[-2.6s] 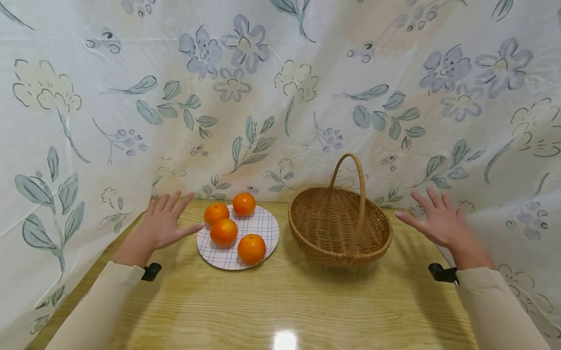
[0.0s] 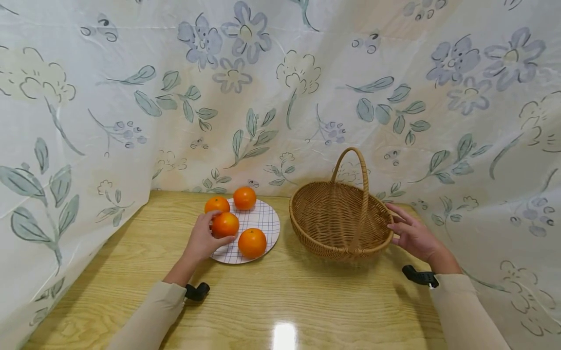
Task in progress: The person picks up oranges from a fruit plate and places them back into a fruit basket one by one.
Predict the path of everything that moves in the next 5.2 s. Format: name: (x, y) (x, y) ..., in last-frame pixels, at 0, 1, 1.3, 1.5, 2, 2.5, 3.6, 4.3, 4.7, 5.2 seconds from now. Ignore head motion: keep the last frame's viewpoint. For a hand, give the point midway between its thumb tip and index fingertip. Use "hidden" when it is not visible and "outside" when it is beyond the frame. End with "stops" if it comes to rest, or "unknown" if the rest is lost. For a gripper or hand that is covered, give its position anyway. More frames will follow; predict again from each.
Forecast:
orange: (225, 226) (223, 229) (222, 227) (223, 224) (228, 215) (239, 207) (257, 201) (299, 194) (323, 188) (336, 190)
left hand: (228, 226) (225, 228) (225, 225) (226, 222) (233, 212) (244, 204) (277, 196) (311, 188) (330, 183) (342, 187)
right hand: (390, 214) (390, 218) (390, 218) (390, 218) (391, 218) (391, 217) (392, 225) (391, 217) stops

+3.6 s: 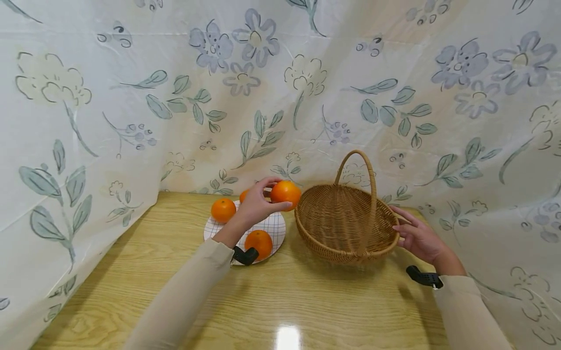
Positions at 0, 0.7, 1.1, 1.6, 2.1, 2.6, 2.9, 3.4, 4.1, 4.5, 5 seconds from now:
orange: (286, 195) (333, 186) (357, 180) (364, 181) (353, 193) (349, 202) (347, 205) (346, 224) stops
left hand: (289, 193) (320, 184) (338, 179) (348, 182) (345, 194) (343, 204) (342, 207) (344, 206) (332, 197) (316, 197) (289, 205)

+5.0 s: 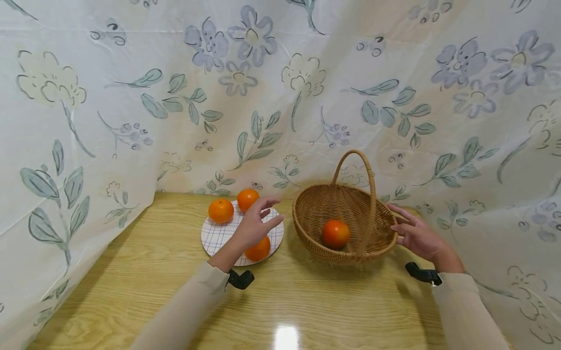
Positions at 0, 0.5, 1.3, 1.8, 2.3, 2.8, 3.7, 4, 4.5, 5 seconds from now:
orange: (257, 246) (257, 246) (253, 248) (254, 247) (254, 247) (255, 246) (261, 238) (264, 232) (272, 224) (272, 220)
left hand: (284, 209) (264, 224) (257, 242) (256, 243) (258, 243) (258, 242) (265, 233) (268, 228) (275, 221) (279, 217)

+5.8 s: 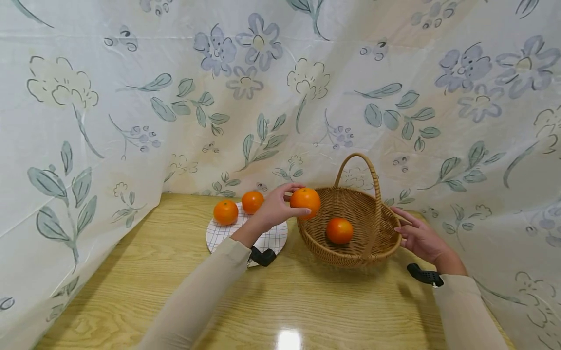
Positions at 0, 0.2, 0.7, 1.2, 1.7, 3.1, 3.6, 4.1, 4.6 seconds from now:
orange: (305, 203) (311, 200) (325, 192) (334, 190) (336, 196) (342, 241) stops
left hand: (310, 199) (317, 196) (331, 187) (339, 184) (342, 192) (344, 200) (332, 194) (307, 194) (280, 196)

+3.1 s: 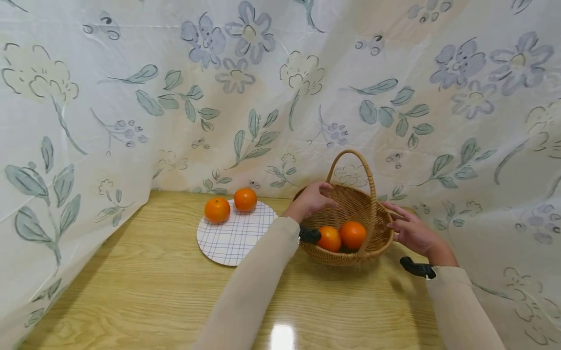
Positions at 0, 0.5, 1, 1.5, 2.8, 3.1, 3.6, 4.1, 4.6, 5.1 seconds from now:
left hand: (338, 197) (325, 192) (300, 191) (272, 194) (219, 196) (218, 199) (220, 204) stops

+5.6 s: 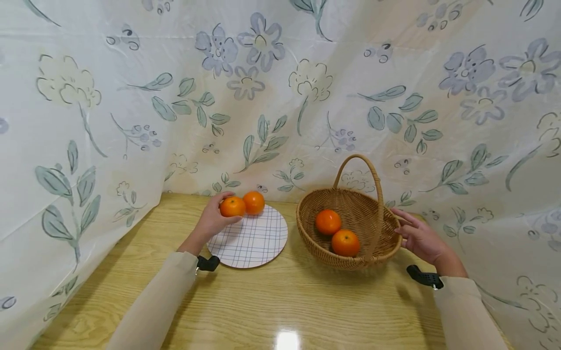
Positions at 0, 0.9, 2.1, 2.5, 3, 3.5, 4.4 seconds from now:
orange: (232, 208) (250, 203) (293, 203) (308, 201) (322, 198) (338, 198) (348, 205)
left hand: (238, 206) (258, 202) (301, 201) (316, 198) (329, 195) (344, 193) (356, 204)

